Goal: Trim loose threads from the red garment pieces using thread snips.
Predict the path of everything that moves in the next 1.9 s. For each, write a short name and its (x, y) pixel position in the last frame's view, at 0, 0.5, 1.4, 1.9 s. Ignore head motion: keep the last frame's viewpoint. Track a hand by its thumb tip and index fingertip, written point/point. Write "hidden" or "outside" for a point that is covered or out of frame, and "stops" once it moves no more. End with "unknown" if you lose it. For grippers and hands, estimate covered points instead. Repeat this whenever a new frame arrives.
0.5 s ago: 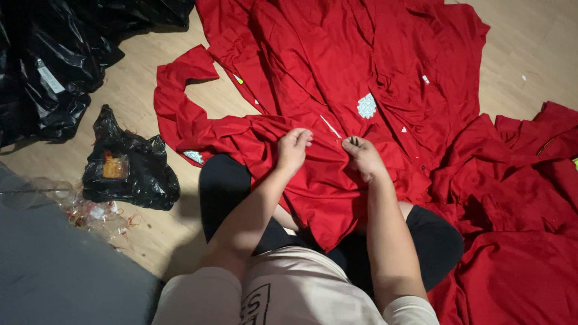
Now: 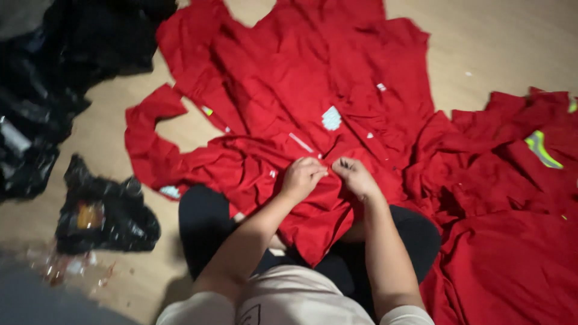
red garment: (305, 199) (303, 197) (317, 196) (316, 201)
small dark thread snips: (344, 164) (345, 175) (357, 166) (356, 170)
left hand: (325, 172)/(325, 171) (331, 183)/(328, 175) (321, 166)/(322, 163) (334, 170)/(334, 169)
right hand: (333, 165)/(333, 170) (335, 173)/(335, 177) (346, 167)/(346, 169) (343, 170)/(344, 175)

